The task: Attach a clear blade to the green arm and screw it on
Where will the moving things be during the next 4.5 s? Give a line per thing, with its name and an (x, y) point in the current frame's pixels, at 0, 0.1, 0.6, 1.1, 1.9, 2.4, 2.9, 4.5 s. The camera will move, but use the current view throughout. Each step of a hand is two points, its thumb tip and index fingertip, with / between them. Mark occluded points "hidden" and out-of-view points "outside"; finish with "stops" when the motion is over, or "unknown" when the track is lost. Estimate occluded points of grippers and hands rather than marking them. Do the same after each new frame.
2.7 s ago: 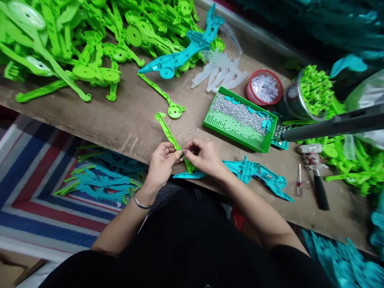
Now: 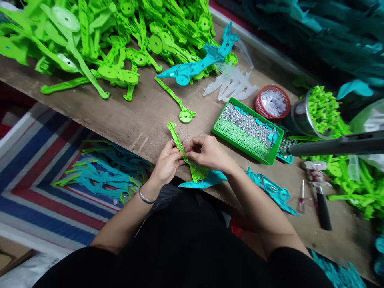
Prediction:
left hand: (185, 152)/(181, 142) (183, 155)/(181, 142) (187, 151)/(180, 143) (188, 147)/(180, 143) (187, 145)/(180, 141) (187, 148)/(180, 145) stops
right hand: (190, 153)/(187, 154) (190, 156)/(188, 156) (189, 155)/(182, 154) (188, 146)/(182, 142) (181, 143)/(174, 146) (179, 140)/(173, 141) (181, 142)/(176, 141) (181, 149)/(174, 147)

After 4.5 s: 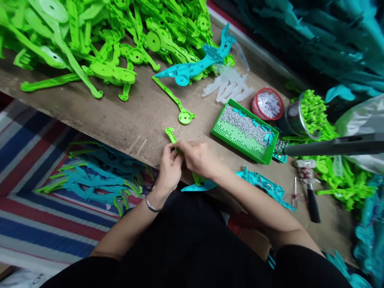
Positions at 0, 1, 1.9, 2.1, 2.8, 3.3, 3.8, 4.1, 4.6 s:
green plastic arm, inner half: (178, 149) (183, 156) (181, 156) (181, 157) (185, 155) (183, 154) stops
teal plastic bow body: (247, 176) (247, 176) (247, 176) (247, 176) (253, 181) (253, 182) (255, 181) (256, 180) (266, 184)
thin dark red string: hidden (194, 164) (196, 164) (199, 168) (211, 169) (214, 170) (217, 171) (220, 170) (225, 171)
left hand: (186, 152)/(179, 145) (197, 165)/(180, 142) (197, 163)/(167, 135) (196, 163)/(167, 134) (211, 188)/(216, 168) (211, 186)/(218, 172) stops
right hand: (183, 152)/(175, 150) (202, 175)/(196, 173) (203, 178)/(200, 177) (211, 180)/(204, 177) (218, 171)/(216, 172) (227, 178)/(219, 177) (229, 173)/(222, 176) (233, 174)/(225, 175) (240, 176)/(233, 176)

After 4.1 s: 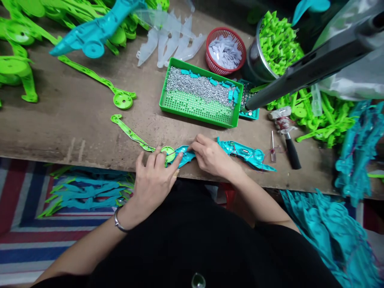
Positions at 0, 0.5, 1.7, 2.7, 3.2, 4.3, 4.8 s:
teal plastic bow body: (223, 148) (234, 148) (233, 150) (218, 151) stops
clear plastic blade: (148, 47) (148, 47) (146, 49) (124, 148) (133, 146) (136, 146) (136, 146)
thin dark red string: (181, 149) (189, 148) (191, 149) hidden hidden hidden hidden
left hand: (174, 170)/(183, 154) (174, 168)/(182, 154) (142, 75)/(138, 60) (134, 156)/(122, 144) (140, 155)/(112, 129) (150, 155)/(116, 130) (150, 155)/(117, 128)
right hand: (195, 149)/(189, 152) (205, 149)/(200, 151) (209, 149)/(202, 149) (155, 144)/(149, 146) (159, 149)/(156, 151) stops

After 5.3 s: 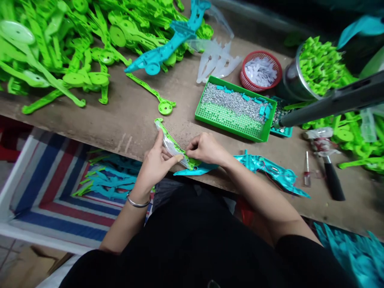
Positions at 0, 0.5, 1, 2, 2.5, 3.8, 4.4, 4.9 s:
green plastic arm, inner half: (177, 146) (176, 147) (176, 146) (183, 154) (170, 140) (165, 137) hidden hidden
green plastic arm, cover half: (154, 92) (154, 92) (154, 92) (169, 118) (174, 137) (167, 134) (167, 135) (176, 147)
clear plastic blade: (172, 146) (171, 148) (174, 151) (179, 157) (167, 147) (166, 144) (167, 145) (171, 150)
left hand: (182, 156)/(160, 129) (182, 152)/(162, 129) (173, 143)/(164, 129) (174, 144)/(173, 138) (154, 139)/(151, 125) (158, 120)/(154, 108) (162, 119)/(160, 119) (161, 119)/(159, 119)
right hand: (189, 152)/(185, 154) (188, 152)/(186, 155) (190, 152)/(186, 156) (184, 133)/(179, 139) (180, 148)/(174, 139) (170, 157)/(169, 134) (170, 154)/(170, 134) (167, 146)/(168, 148)

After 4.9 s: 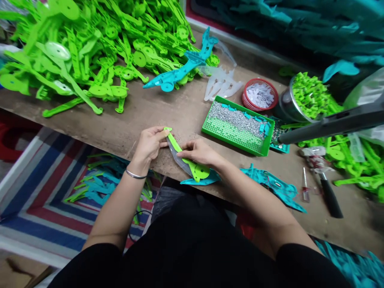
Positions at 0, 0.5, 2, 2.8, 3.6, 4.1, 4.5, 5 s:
green plastic arm, cover half: (183, 156) (185, 157) (184, 155) (187, 157) (189, 157) (188, 156) (187, 152) (195, 145)
teal plastic bow body: (253, 175) (253, 175) (253, 175) (253, 175) (253, 175) (253, 175) (262, 164) (243, 166)
clear plastic blade: (178, 159) (181, 161) (180, 160) (183, 162) (184, 161) (180, 158) (181, 155) (191, 149)
left hand: (172, 130)/(170, 130) (176, 146)/(172, 144) (176, 128)/(174, 133) (187, 144)/(180, 144) (194, 154)/(185, 149) (203, 165)/(188, 156) (212, 179)/(193, 161) (199, 178)/(208, 162)
right hand: (176, 155)/(176, 157) (177, 156)/(176, 155) (178, 156)/(178, 156) (200, 171)/(198, 166) (202, 172)/(197, 166) (202, 172)/(197, 166) (203, 170)/(198, 164) (214, 156)/(207, 154)

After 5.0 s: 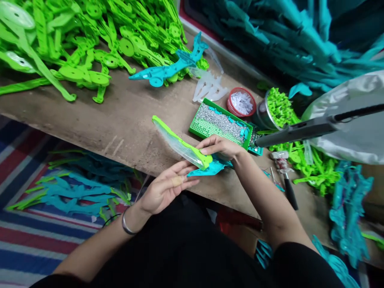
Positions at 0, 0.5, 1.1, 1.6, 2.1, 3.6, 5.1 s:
green plastic arm, cover half: (183, 143) (190, 137) (179, 148) (182, 148) (183, 148) stops
teal plastic bow body: (227, 164) (230, 163) (245, 162) (247, 162) (248, 156) (199, 169) (241, 157)
clear plastic blade: (178, 147) (187, 141) (173, 150) (176, 150) (178, 149) stops
gray electric screwdriver: (299, 132) (299, 132) (299, 132) (302, 129) (269, 121) (249, 156) (250, 117)
left hand: (185, 175)/(195, 160) (200, 194)/(208, 160) (189, 171)/(178, 158) (192, 173)/(176, 148) (197, 175)/(189, 152) (199, 175)/(197, 157) (196, 177)/(198, 159)
right hand: (201, 154)/(194, 152) (208, 146)/(205, 146) (191, 156)/(186, 157) (269, 133)/(289, 129) (235, 115)/(236, 112) (204, 162)/(210, 160) (207, 126)/(206, 119)

